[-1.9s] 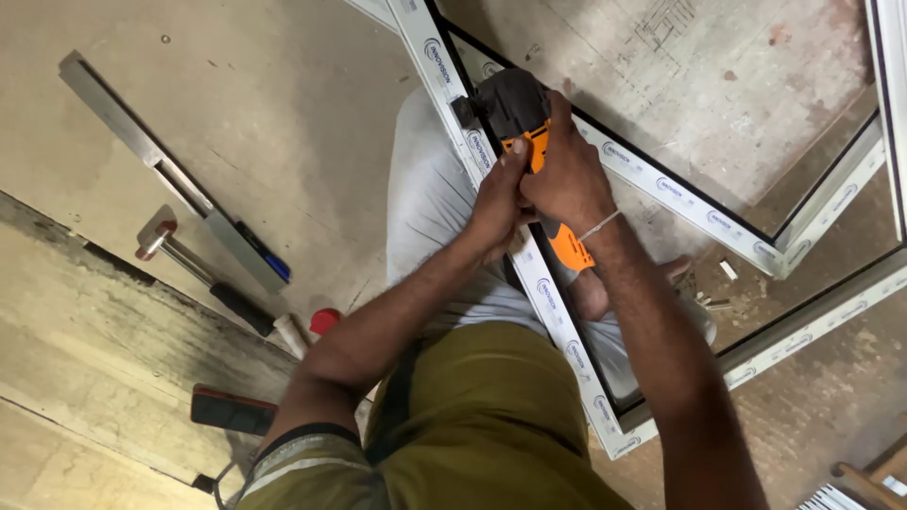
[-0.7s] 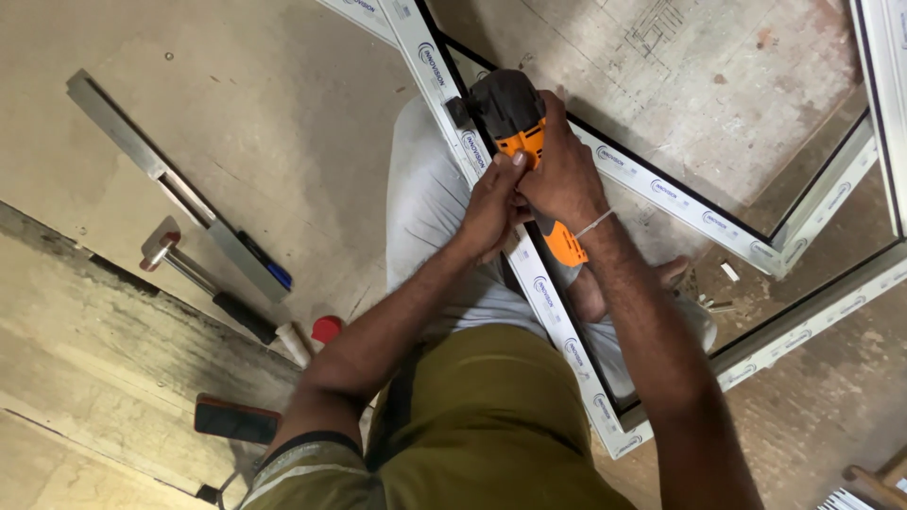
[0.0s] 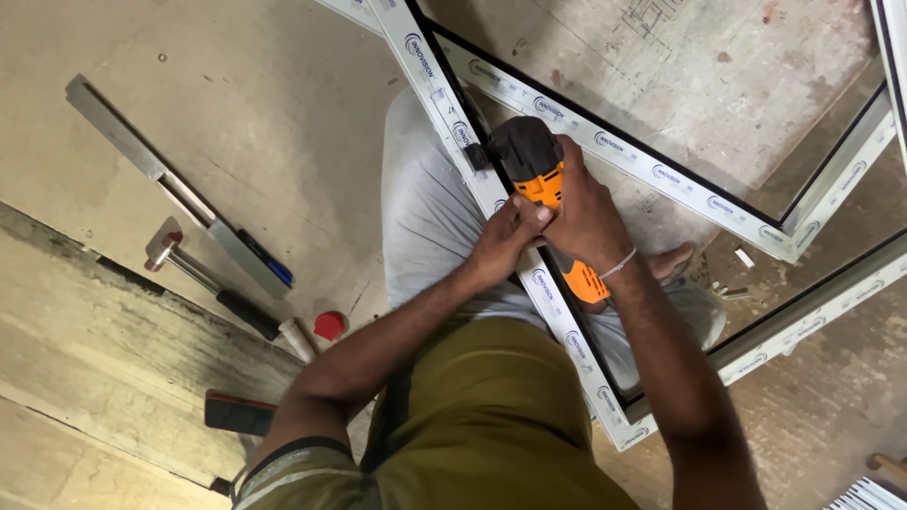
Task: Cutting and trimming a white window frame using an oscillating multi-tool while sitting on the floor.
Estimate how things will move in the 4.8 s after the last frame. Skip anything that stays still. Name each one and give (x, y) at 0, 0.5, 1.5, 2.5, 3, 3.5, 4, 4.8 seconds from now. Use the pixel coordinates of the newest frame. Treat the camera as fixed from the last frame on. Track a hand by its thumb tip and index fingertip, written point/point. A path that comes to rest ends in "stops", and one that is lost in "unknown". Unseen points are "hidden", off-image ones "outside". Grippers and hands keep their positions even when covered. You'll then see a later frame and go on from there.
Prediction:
orange and grey oscillating multi-tool: (543, 188) (520, 142) (542, 182) (695, 246) (841, 467) outside (695, 380) (685, 365)
white window frame: (519, 244) (512, 231) (517, 237) (494, 194) (494, 193) (632, 282) (638, 281) (622, 277)
left hand: (542, 212)/(547, 203) (516, 188)/(517, 154) (548, 226)/(555, 203) (440, 135)/(445, 34) (492, 226)/(515, 170) (629, 305)/(629, 260) (600, 295)/(615, 248) (590, 281)/(606, 249)
right hand: (517, 202)/(558, 133) (493, 157)/(531, 80) (517, 195)/(554, 124) (665, 239)/(736, 197) (811, 443)/(889, 472) outside (672, 374)/(734, 358) (661, 350)/(737, 336)

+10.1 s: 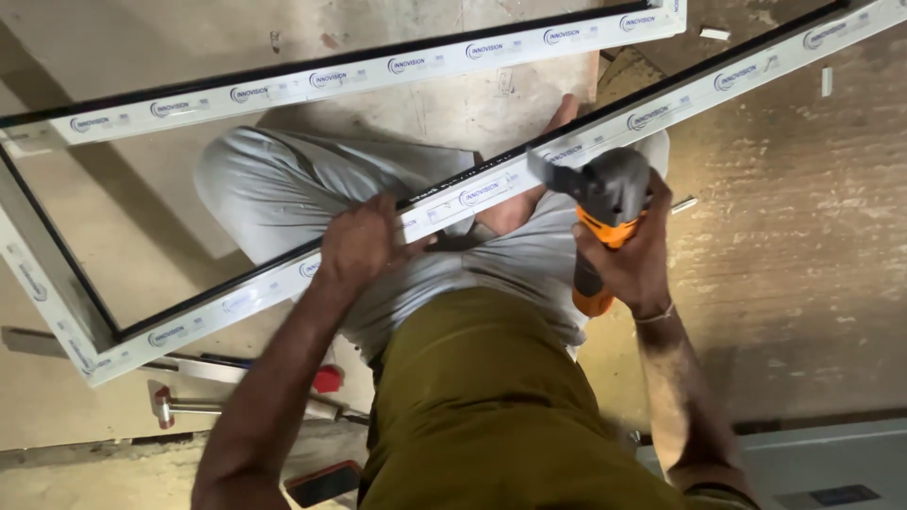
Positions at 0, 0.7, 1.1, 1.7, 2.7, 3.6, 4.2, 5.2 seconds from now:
orange and grey oscillating multi-tool: (611, 228) (590, 234) (590, 235) (590, 235) (587, 234) (583, 229) (582, 229) (798, 270)
white window frame: (482, 193) (488, 194) (486, 194) (486, 195) (485, 194) (485, 195) (485, 195) (502, 194)
left hand: (431, 243)/(391, 212) (499, 215)/(460, 184) (494, 216)/(458, 186) (493, 216)/(459, 187) (493, 216)/(459, 184) (494, 217)/(457, 184) (494, 217)/(458, 186) (456, 242)/(472, 173)
right hand: (577, 233)/(642, 170) (562, 238)/(617, 171) (561, 239)/(616, 171) (561, 238)/(615, 171) (558, 238)/(612, 167) (555, 235)/(606, 164) (555, 235)/(606, 165) (768, 277)/(865, 227)

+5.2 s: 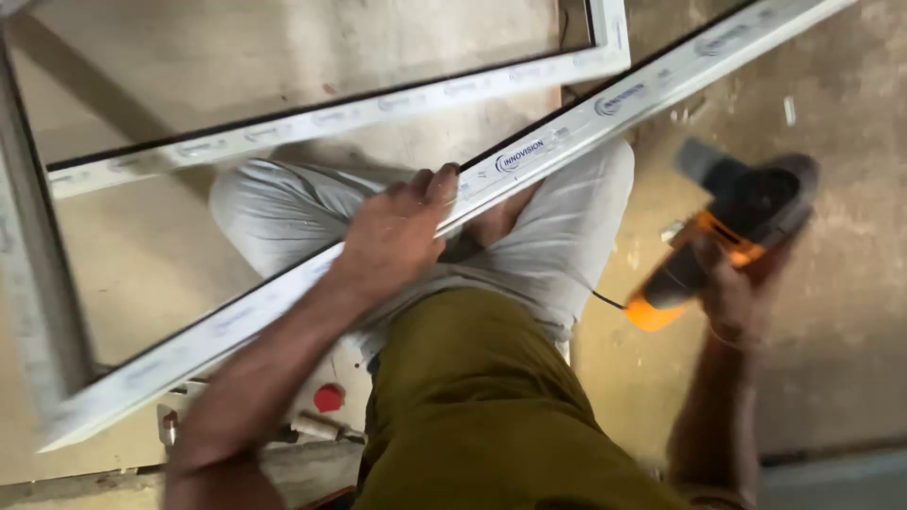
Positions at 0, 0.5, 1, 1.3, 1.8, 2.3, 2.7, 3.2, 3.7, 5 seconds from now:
orange and grey oscillating multi-tool: (726, 235) (713, 209) (687, 155) (652, 83) (575, 157) (486, 146) (448, 119) (445, 73) (518, 104) (587, 121)
white window frame: (475, 188) (311, 206) (313, 208) (300, 224) (305, 237) (271, 230) (238, 196) (239, 181) (256, 183) (255, 182)
left hand: (439, 233)/(448, 172) (288, 282)/(157, 212) (319, 264)/(170, 198) (291, 260)/(171, 206) (225, 242)/(191, 223) (262, 255)/(164, 203) (172, 203)/(140, 192) (138, 199)/(119, 181) (148, 201)/(125, 192) (169, 190)/(135, 183)

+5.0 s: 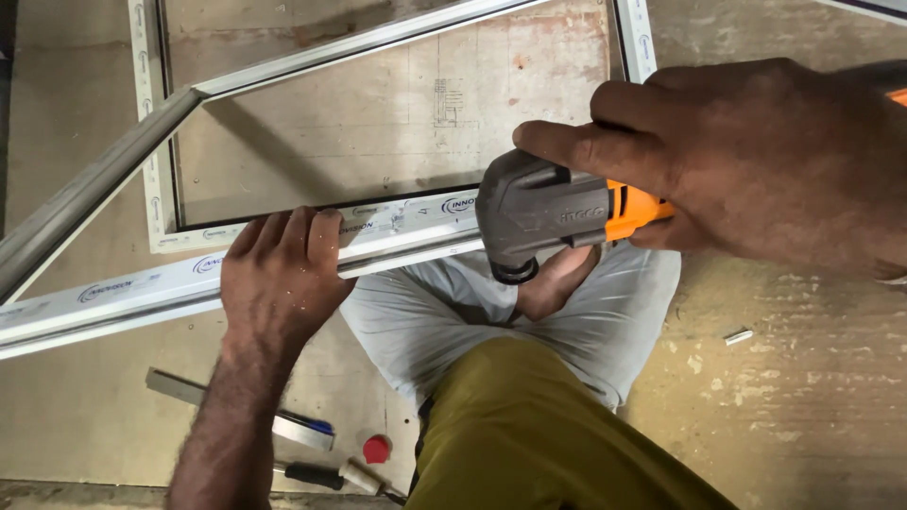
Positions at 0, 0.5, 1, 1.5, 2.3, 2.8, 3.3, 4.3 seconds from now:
orange and grey oscillating multi-tool: (602, 207) (607, 208) (610, 202) (610, 207) (610, 202) (560, 215) (559, 200) (552, 200)
white window frame: (390, 232) (391, 234) (391, 232) (392, 232) (395, 232) (398, 231) (408, 224) (411, 227)
left hand: (341, 232)/(327, 226) (346, 233)/(329, 226) (344, 230)/(328, 226) (344, 233)/(328, 225) (343, 233)/(328, 227) (348, 230)/(341, 218) (353, 231)/(343, 221) (357, 231)/(348, 219)
right hand: (632, 247)/(538, 128) (637, 242)/(542, 130) (636, 243)/(547, 125) (638, 251)/(548, 133) (632, 246)/(554, 129) (601, 261)/(504, 147) (597, 263)/(529, 147) (582, 245)/(499, 141)

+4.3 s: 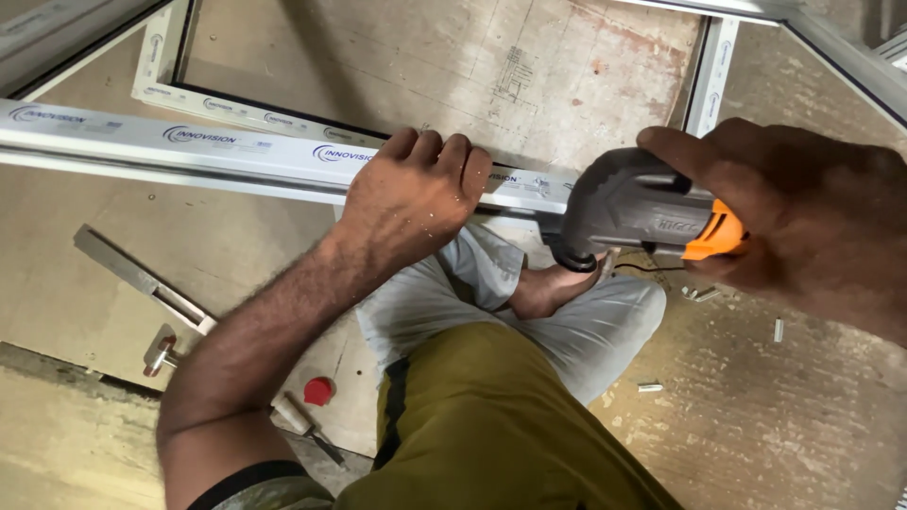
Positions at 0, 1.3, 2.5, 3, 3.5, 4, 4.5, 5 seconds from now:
orange and grey oscillating multi-tool: (685, 221) (653, 237) (670, 244) (649, 246) (645, 247) (664, 251) (680, 250) (695, 250)
white window frame: (522, 191) (510, 191) (514, 198) (508, 198) stops
right hand: (689, 274)/(662, 142) (689, 284)/(645, 153) (697, 294)/(663, 167) (670, 292)/(643, 162) (668, 296)/(635, 160) (676, 295)/(656, 171) (702, 296)/(674, 168) (708, 287)/(689, 163)

